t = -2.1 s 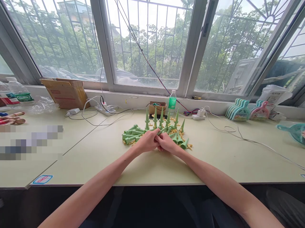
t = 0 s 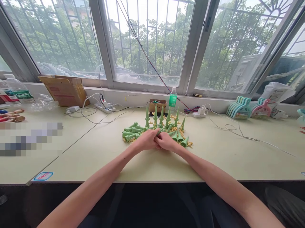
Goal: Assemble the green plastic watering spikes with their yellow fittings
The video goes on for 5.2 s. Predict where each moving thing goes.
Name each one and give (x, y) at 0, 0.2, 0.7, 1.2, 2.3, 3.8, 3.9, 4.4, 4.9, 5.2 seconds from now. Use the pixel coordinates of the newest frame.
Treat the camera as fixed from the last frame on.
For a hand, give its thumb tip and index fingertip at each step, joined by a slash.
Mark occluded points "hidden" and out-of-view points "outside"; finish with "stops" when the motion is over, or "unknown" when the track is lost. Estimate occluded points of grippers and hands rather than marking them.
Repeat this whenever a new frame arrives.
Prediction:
green plastic watering spike: (157, 134) (158, 134) (158, 135) (158, 135) (159, 132) (153, 127) stops
left hand: (156, 144)/(157, 139) (155, 145)/(158, 139) (156, 145)/(158, 139) (155, 144)/(158, 139) (156, 140)/(159, 138) (158, 124)/(155, 130) (158, 124)/(155, 130) (158, 124)/(155, 130) (158, 125)/(155, 129) (155, 121)/(155, 130)
right hand: (154, 139)/(158, 147) (155, 139)/(158, 147) (155, 139)/(158, 146) (155, 140)/(158, 147) (155, 137)/(159, 145) (157, 128)/(158, 134) (157, 128)/(159, 135) stops

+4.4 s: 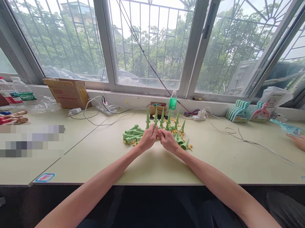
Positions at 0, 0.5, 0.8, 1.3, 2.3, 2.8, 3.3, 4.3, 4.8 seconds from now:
green plastic watering spike: (154, 129) (154, 129) (155, 130) (152, 131) (155, 131) (152, 131) (151, 141) stops
small yellow fitting: hidden hidden hidden hidden (166, 122) (157, 132) (156, 133) hidden hidden
left hand: (159, 127)/(156, 132) (159, 127)/(156, 132) (156, 124)/(155, 132) (154, 123)/(155, 132) (161, 130)/(155, 135) (157, 127)/(151, 133) stops
right hand: (158, 131)/(160, 138) (157, 131)/(159, 139) (156, 132)/(158, 139) (152, 137)/(154, 139) (168, 123)/(168, 127) (158, 135)/(157, 135) (159, 136)/(156, 140) (159, 138)/(157, 143) (157, 140)/(154, 144)

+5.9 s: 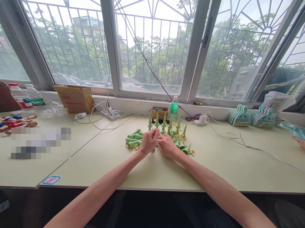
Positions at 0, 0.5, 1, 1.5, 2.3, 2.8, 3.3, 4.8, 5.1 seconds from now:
right hand: (158, 143)/(159, 148) (158, 145)/(155, 146) (158, 145)/(153, 146) (157, 145)/(153, 146) (157, 144)/(152, 146) (159, 138)/(155, 139) (162, 133)/(158, 133) stops

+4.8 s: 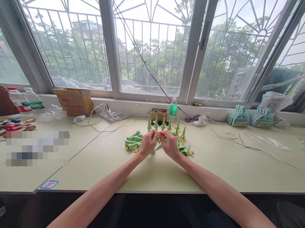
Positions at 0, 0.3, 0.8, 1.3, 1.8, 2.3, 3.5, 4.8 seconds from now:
right hand: (161, 135)/(157, 135) (160, 135)/(157, 136) (160, 137)/(156, 137) (160, 137)/(157, 137) (159, 138)/(157, 138) (159, 138)/(157, 140) (160, 140)/(158, 142) (160, 140)/(159, 143)

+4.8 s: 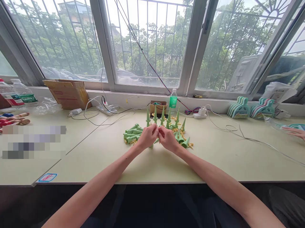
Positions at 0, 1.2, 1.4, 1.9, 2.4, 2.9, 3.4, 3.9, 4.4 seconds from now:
green plastic watering spike: (152, 139) (152, 136) (152, 136) (152, 136) (153, 137) (156, 133) (154, 130) stops
left hand: (158, 129)/(156, 134) (158, 126)/(157, 128) (158, 126)/(156, 129) (154, 123)/(156, 129) (157, 130)/(157, 129) (161, 131)/(158, 137) (159, 125)/(158, 132) (157, 127)/(158, 127) (155, 127)/(158, 127)
right hand: (159, 133)/(157, 135) (159, 129)/(157, 135) (159, 129)/(157, 134) (159, 129)/(156, 131) (162, 126)/(161, 132) (162, 125)/(163, 132) (161, 126)/(162, 133) (159, 128)/(158, 132) (159, 128)/(158, 130)

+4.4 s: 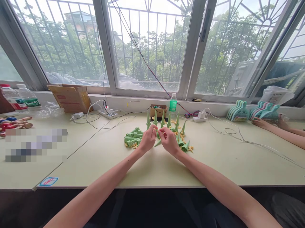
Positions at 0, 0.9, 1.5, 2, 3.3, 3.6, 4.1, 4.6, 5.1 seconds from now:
green plastic watering spike: (159, 142) (159, 142) (162, 139) (163, 138) (162, 139) (163, 142) stops
small yellow fitting: (158, 131) (162, 128) (165, 128) (164, 130) (162, 131) (168, 128) (166, 131) stops
left hand: (156, 131)/(159, 131) (155, 129)/(156, 130) (161, 145)/(163, 143) (161, 142)/(164, 139) (164, 139)/(159, 144) (166, 143)/(160, 147) stops
right hand: (160, 132)/(158, 134) (164, 129)/(161, 130) (168, 130)/(165, 130) (168, 132)/(164, 132) (164, 131)/(163, 134) (170, 128)/(167, 130) (168, 135)/(167, 133) stops

